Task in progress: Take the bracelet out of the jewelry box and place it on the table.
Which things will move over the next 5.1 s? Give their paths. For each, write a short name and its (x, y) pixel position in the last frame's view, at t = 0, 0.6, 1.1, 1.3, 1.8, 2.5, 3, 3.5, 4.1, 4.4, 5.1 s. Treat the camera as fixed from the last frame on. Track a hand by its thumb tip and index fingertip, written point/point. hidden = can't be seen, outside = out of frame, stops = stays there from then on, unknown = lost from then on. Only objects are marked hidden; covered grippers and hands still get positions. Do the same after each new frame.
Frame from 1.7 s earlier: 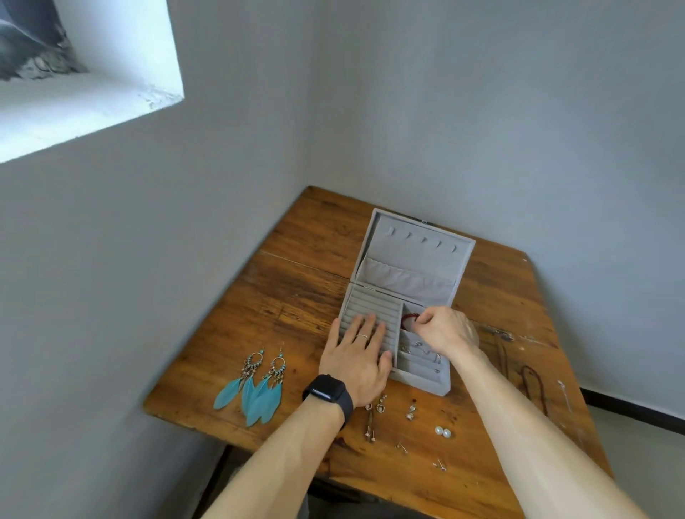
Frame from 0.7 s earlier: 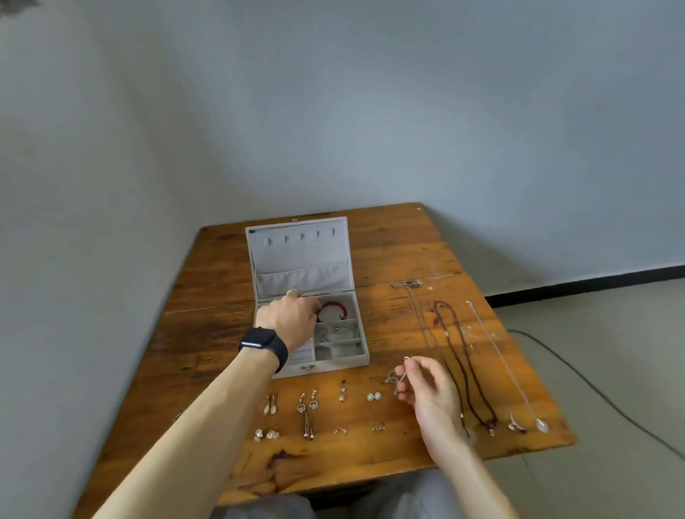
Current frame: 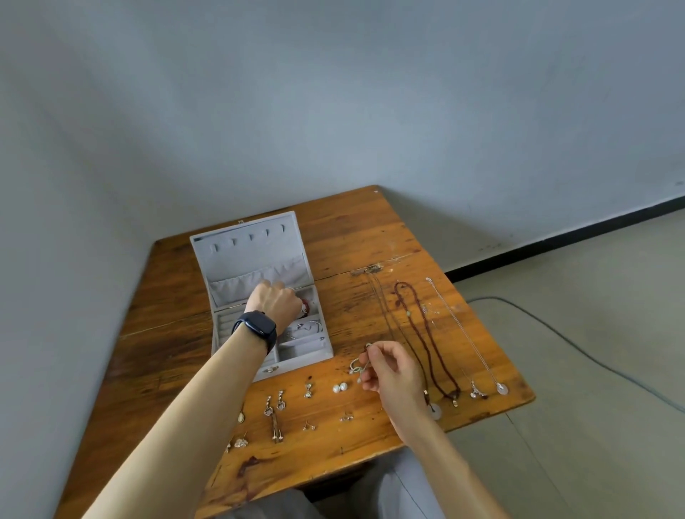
red beaded bracelet: (303, 308) (337, 266) (349, 289) stops
silver bracelet with red beads: (359, 364) (357, 365) (358, 364) (358, 365) (351, 361) (351, 321) (348, 322) hidden hidden hidden hidden
left hand: (284, 298)/(283, 304) (324, 253)/(322, 253) (339, 271)/(336, 273) (337, 272)/(332, 266) (269, 324)/(261, 302) (263, 326)/(258, 304) stops
right hand: (372, 350)/(365, 351) (368, 351)/(362, 354) (368, 350)/(363, 353) (369, 350)/(364, 353) (358, 346)/(354, 346) (365, 304)/(364, 311) (361, 307)/(364, 307) (299, 314)/(299, 309) (317, 313)/(311, 315) (300, 322)/(313, 318) (300, 298)/(306, 302)

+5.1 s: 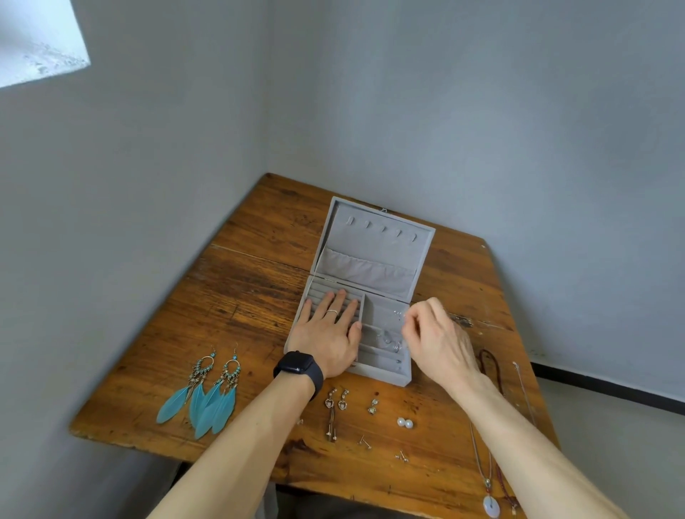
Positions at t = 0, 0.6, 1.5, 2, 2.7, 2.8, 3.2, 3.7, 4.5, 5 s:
thin silver bangle: (394, 333) (460, 357) (511, 422) (496, 425) (440, 408) stops
fine silver chain bracelet: hidden hidden (502, 439) (442, 442) (355, 446) (352, 445) (396, 474) (415, 473) (438, 472) (435, 453)
left hand: (356, 319)/(353, 292) (366, 324)/(367, 297) (505, 449)/(497, 435) (415, 385)/(413, 391) (368, 397)/(362, 404) (375, 400)/(369, 406) (415, 429)/(409, 433) (446, 499)/(442, 499) (441, 447)/(432, 441) (432, 424)/(421, 419)
right hand: (410, 316)/(412, 322) (471, 354)/(462, 356) (529, 410)/(512, 417) (499, 422)/(487, 428) (463, 404)/(457, 408) (464, 407)/(459, 410) (418, 455)/(417, 412) outside/(431, 485) (465, 467)/(460, 463) (462, 448)/(458, 442)

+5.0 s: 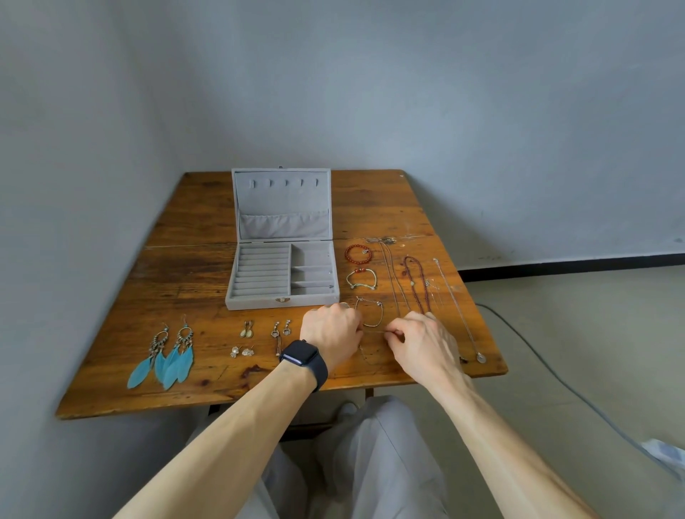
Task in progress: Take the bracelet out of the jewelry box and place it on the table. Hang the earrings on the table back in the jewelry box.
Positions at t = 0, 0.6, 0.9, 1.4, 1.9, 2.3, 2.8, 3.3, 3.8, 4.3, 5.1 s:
turquoise feather earring: (150, 363) (150, 363) (150, 363) (150, 363) (150, 363) (150, 363) (150, 363) (134, 361) (127, 327) (221, 310) (226, 254)
turquoise feather earring: (179, 361) (179, 361) (179, 361) (179, 361) (179, 361) (179, 361) (179, 361) (169, 358) (182, 323) (270, 311) (280, 243)
left hand: (361, 321)/(355, 321) (318, 378)/(314, 352) (327, 404)/(317, 359) (323, 414)/(316, 361) (306, 405)/(311, 368) (189, 355)/(187, 323) (162, 317)/(161, 306) (148, 314)/(150, 318) (163, 273)/(170, 274) (260, 249)/(257, 257) (240, 214)/(226, 199)
right hand: (387, 329)/(387, 327) (380, 383)/(376, 363) (378, 382)/(379, 358) (370, 385)/(375, 357) (346, 382)/(345, 359) (225, 363)/(221, 342) (175, 316)/(187, 299) (168, 314)/(163, 318) (193, 282)/(183, 284) (263, 269)/(263, 275) (278, 226)/(273, 234)

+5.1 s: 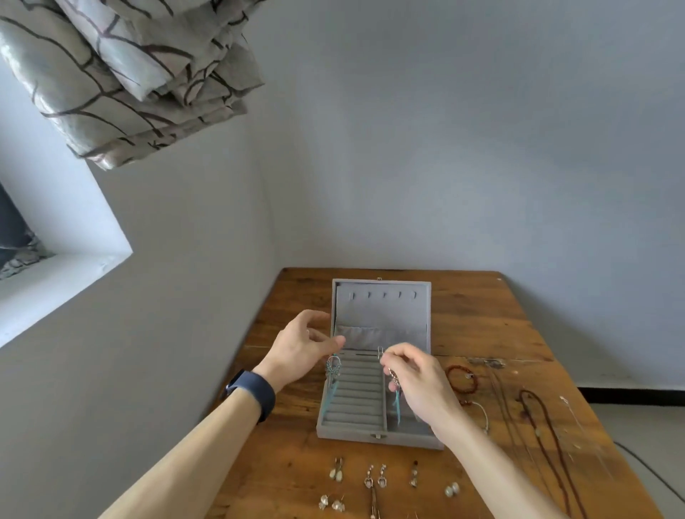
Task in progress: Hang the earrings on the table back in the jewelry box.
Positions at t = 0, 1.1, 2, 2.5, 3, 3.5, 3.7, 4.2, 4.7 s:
turquoise feather earring: (331, 387) (329, 350) (333, 364) (338, 361) (337, 360) (356, 375) (375, 384) (387, 414) (390, 411)
turquoise feather earring: (396, 394) (345, 319) (359, 327) (346, 319) (336, 313) stops
left hand: (344, 338)/(331, 317) (340, 315)/(334, 308) (349, 328)/(348, 315) (345, 326)/(348, 324) (345, 325)/(346, 316) (362, 330)/(358, 329) (360, 343)/(364, 339) (371, 355)/(371, 346) (373, 346)/(367, 336)
right hand: (383, 356)/(379, 367) (352, 297)/(349, 306) (364, 317)/(361, 309) (363, 324)/(361, 323) (363, 339)/(358, 322) (358, 350)/(356, 337) (372, 360)/(368, 351) (375, 369)/(373, 368) (381, 358)/(377, 360)

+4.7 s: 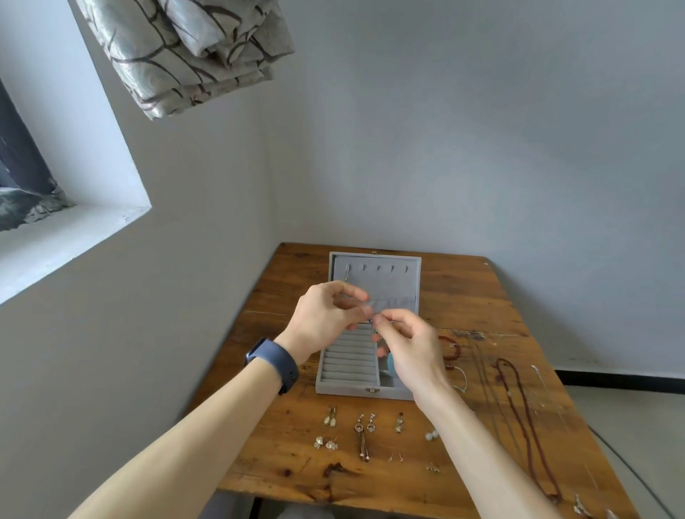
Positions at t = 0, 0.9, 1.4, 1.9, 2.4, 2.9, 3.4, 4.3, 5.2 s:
turquoise feather earring: (386, 355) (354, 281) (348, 278) (347, 279) (346, 289) (362, 289) (361, 286) (351, 291) (350, 291)
left hand: (371, 306)/(366, 297) (340, 280)/(323, 261) (337, 281)/(334, 268) (336, 281)/(334, 268) (334, 281)/(332, 268) (343, 294)/(332, 269) stops
right hand: (379, 316)/(374, 317) (358, 269)/(353, 272) (350, 266)/(347, 271) (352, 267)/(348, 270) (349, 275)/(346, 278) (358, 291)/(359, 287) (359, 288)/(360, 282) (355, 299)/(354, 294) (358, 294)/(357, 292)

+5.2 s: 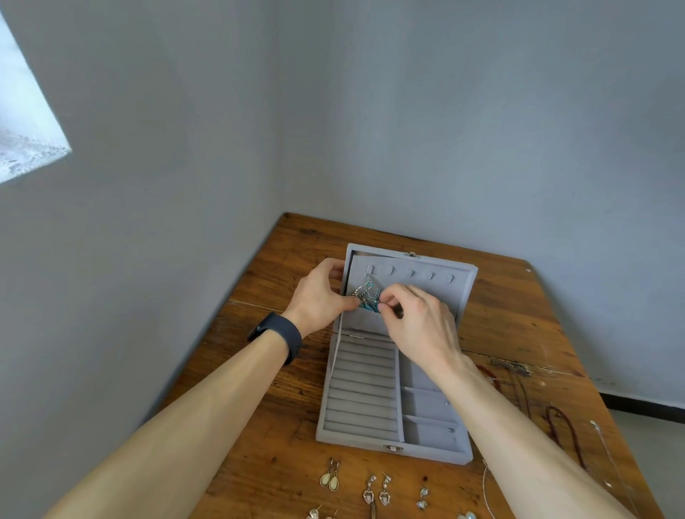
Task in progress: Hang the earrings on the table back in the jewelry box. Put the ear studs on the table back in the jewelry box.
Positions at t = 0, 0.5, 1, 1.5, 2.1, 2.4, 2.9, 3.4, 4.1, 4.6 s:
cream teardrop earring: (334, 479) (334, 479) (334, 479) (334, 479) (367, 500) (388, 513) outside outside (406, 442) (393, 391)
cream teardrop earring: (325, 476) (325, 476) (325, 476) (325, 476) (361, 499) (383, 513) outside hidden hidden hidden
left hand: (358, 301)/(348, 264) (359, 297)/(348, 260) (347, 333)/(333, 298) (285, 458)/(277, 408) (286, 459)/(278, 408) (287, 457)/(281, 414) (414, 510)/(419, 499) (415, 509)/(413, 507) (292, 418)/(303, 414) (285, 409)/(291, 400)
right hand: (383, 305)/(382, 302) (373, 325)/(370, 304) (387, 361)/(384, 337) (342, 478)/(345, 456) (346, 465)/(349, 461) (389, 492)/(391, 490) outside/(419, 510) outside/(411, 500) (414, 441)/(401, 428) (395, 383)/(388, 381)

